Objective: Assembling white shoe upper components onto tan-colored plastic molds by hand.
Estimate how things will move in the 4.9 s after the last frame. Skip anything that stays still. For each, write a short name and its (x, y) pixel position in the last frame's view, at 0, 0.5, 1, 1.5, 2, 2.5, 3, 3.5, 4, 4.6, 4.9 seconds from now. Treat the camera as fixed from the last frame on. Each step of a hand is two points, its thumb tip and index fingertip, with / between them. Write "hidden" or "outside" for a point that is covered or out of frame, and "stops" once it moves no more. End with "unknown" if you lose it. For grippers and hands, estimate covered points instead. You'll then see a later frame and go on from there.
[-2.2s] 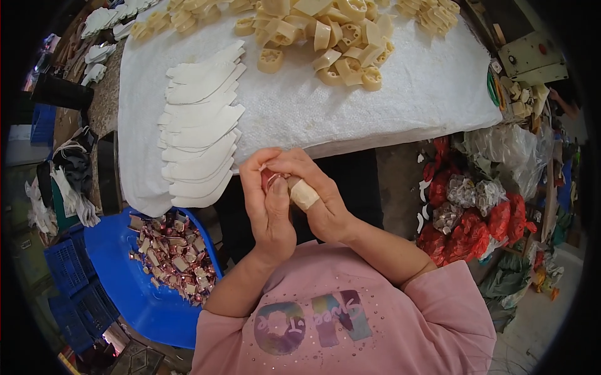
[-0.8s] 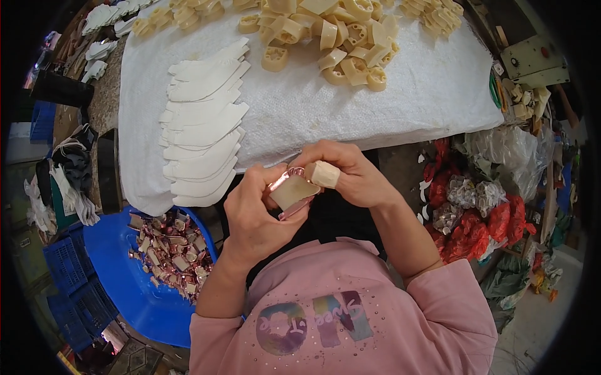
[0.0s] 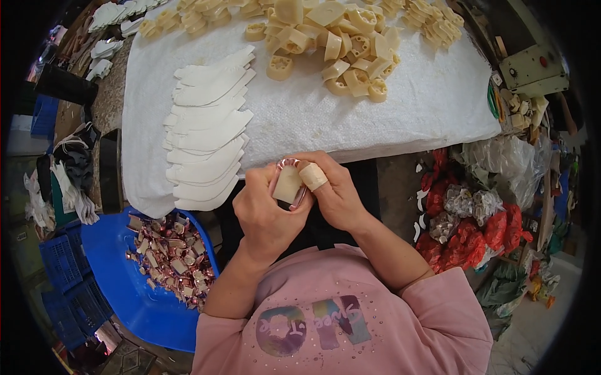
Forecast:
tan heel mold wrapped in metallic pink cover: (289, 184) (287, 182) (172, 218) hidden hidden hidden hidden hidden hidden hidden hidden
curved white strip with metallic pink face: hidden hidden hidden (208, 130) (242, 107) (265, 158) (265, 166) (264, 163) (259, 181) stops
tan plastic heel mold: (377, 90) (377, 90) (377, 90) (377, 90) (377, 90) (383, 89) (393, 101) (401, 121) (284, 200) (290, 188) (277, 180)
left hand: (309, 181)/(276, 170) (286, 198)/(279, 181) (169, 227)/(164, 220) (180, 199)/(159, 178) (213, 165)/(183, 125) (253, 157)/(272, 143) (249, 163)/(266, 150) (244, 167)/(266, 149) (251, 189)/(273, 167) (259, 196)/(278, 169) (250, 188)/(261, 174)
right hand: (300, 173)/(286, 158) (289, 199)/(290, 175) (269, 155)/(248, 141) (250, 122)/(235, 115) (283, 130)/(270, 117) (374, 104)/(381, 86) (396, 115)/(394, 96) (403, 129)/(405, 110) (297, 193)/(295, 184) (299, 181)/(300, 172) (301, 187)/(295, 181)

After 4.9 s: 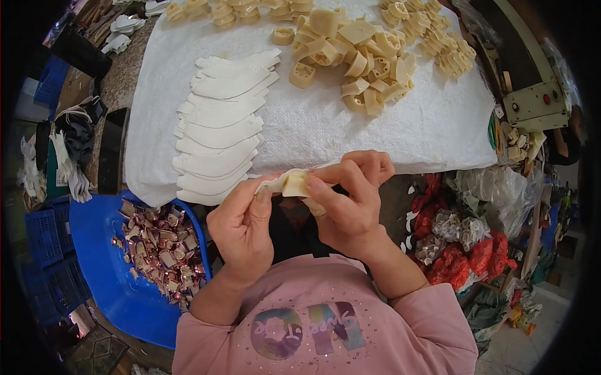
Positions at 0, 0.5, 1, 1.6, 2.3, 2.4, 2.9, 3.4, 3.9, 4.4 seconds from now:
curved white strip with metallic pink face: (276, 184) (297, 178) (300, 201) (282, 162) (318, 193) (316, 192) (318, 219) (309, 198) (312, 204) (317, 203)
tan plastic heel mold: (295, 183) (303, 182) (304, 202) (268, 183) (314, 200) (313, 197) (318, 218) (306, 193) (312, 199) (319, 201)
left hand: (266, 187)/(276, 175) (289, 199)/(290, 180) (308, 201)/(299, 196) (271, 197)/(271, 196) (302, 215)/(307, 209) (303, 213)/(308, 206) (306, 221)/(308, 224) (299, 196)/(293, 184) (310, 203)/(304, 193) (313, 216)/(316, 212)
right hand: (312, 193)/(311, 186) (312, 194)/(309, 188) (313, 214)/(308, 205) (317, 210)/(322, 196) (336, 203)/(318, 190) (334, 202)/(316, 190) (321, 218)/(309, 179) (322, 193)/(313, 172) (317, 198)/(320, 189) (322, 214)/(312, 173)

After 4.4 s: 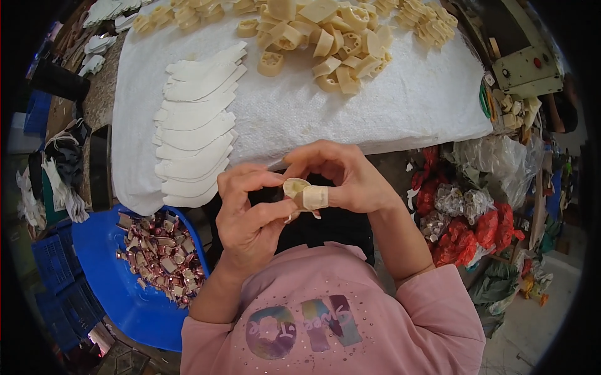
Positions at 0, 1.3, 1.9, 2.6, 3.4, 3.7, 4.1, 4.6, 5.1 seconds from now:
curved white strip with metallic pink face: (297, 193) (277, 191) (269, 186) (292, 196) (288, 188) (284, 184) (240, 200) hidden hidden
tan plastic heel mold: (296, 190) (281, 197) (277, 187) (291, 196) (287, 193) (284, 188) (239, 202) hidden hidden
left hand: (295, 207)/(295, 202) (261, 190)/(260, 156) (256, 207)/(251, 142) (292, 204)/(286, 171) (306, 190)/(278, 182) (295, 180)/(270, 179) (258, 196)/(222, 191) (139, 258)/(120, 258) (292, 200)/(290, 188)
right hand: (302, 203)/(287, 162) (287, 199)/(262, 184) (293, 179)/(286, 155) (294, 174)/(299, 177) (305, 165)/(285, 169) (296, 168)/(279, 165) (341, 152)/(267, 180) (326, 154)/(256, 174) (312, 176)/(248, 170)

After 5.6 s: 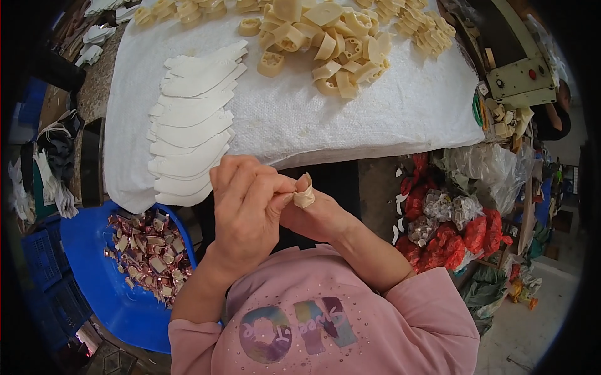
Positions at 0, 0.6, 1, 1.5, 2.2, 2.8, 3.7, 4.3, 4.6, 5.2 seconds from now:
left hand: (290, 188)/(286, 182) (290, 199)/(285, 190) (288, 187)/(278, 188) (293, 196)/(279, 187) (297, 193)/(282, 193) (273, 181)/(273, 177) (300, 206)/(300, 171) (294, 207)/(306, 165) (253, 194)/(246, 158) (185, 159)/(182, 136)
right hand: (305, 178)/(258, 205) (303, 178)/(258, 206) (297, 178)/(259, 205) (301, 181)/(257, 203) (297, 193)/(254, 207) (309, 180)/(255, 197) (320, 172)/(262, 193) (309, 168)/(265, 181) (324, 139)/(272, 142) (216, 109)/(206, 101)

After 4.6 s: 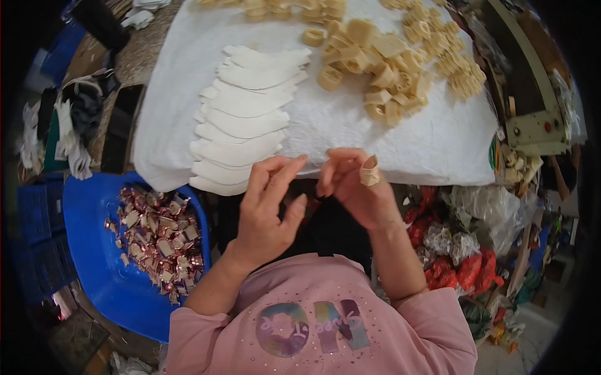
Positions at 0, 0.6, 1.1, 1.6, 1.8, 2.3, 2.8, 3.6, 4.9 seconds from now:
curved white strip with metallic pink face: hidden hidden hidden hidden hidden hidden (247, 110) (303, 170) (301, 169)
left hand: (297, 196)/(300, 161) (230, 149)/(234, 126) (230, 154)/(234, 133) (234, 152)/(236, 129) (234, 153)/(236, 130) (233, 151)/(236, 128) (237, 151)/(241, 128) (303, 171)/(311, 150) (290, 168)/(310, 158)
right hand: (374, 159)/(324, 152) (269, 107)/(261, 98) (268, 109)/(257, 102) (271, 111)/(257, 105) (269, 112)/(257, 108) (259, 112)/(254, 104) (282, 110)/(266, 101) (348, 172)/(351, 155) (349, 196)/(375, 179)

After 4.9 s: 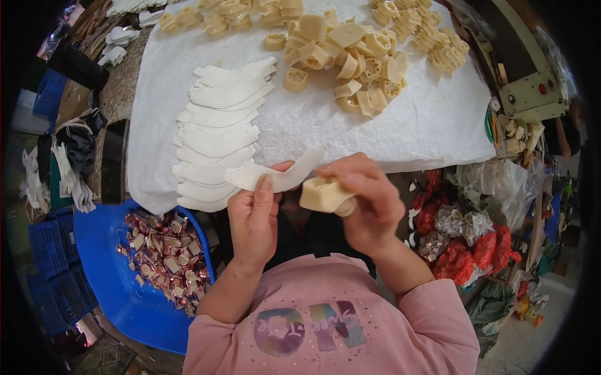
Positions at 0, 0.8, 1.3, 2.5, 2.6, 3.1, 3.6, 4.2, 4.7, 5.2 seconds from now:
curved white strip with metallic pink face: (274, 177) (260, 193) (275, 192) (286, 202) (287, 203) (283, 193) (313, 195) (300, 191) (297, 193) (307, 221)
tan plastic heel mold: (324, 195) (300, 198) (293, 188) hidden hidden (287, 200) (302, 216) (302, 198) (301, 199) (303, 214)
left hand: (262, 179)/(284, 165) (269, 197)/(290, 177) (265, 195)/(274, 185) (306, 207)/(288, 201) (301, 208)/(288, 198) (288, 205)/(282, 201) (297, 226)/(287, 222) (292, 211)/(293, 209) (296, 211)/(297, 212) (304, 218)/(296, 220)
right hand: (321, 199)/(339, 180) (302, 193)/(310, 183) (314, 202)/(309, 197) (311, 220)/(299, 216) (310, 213)/(301, 207) (298, 218)/(294, 204) (332, 196)/(316, 185) (321, 195)/(304, 190) (318, 196)/(304, 195) (309, 210)/(299, 195)

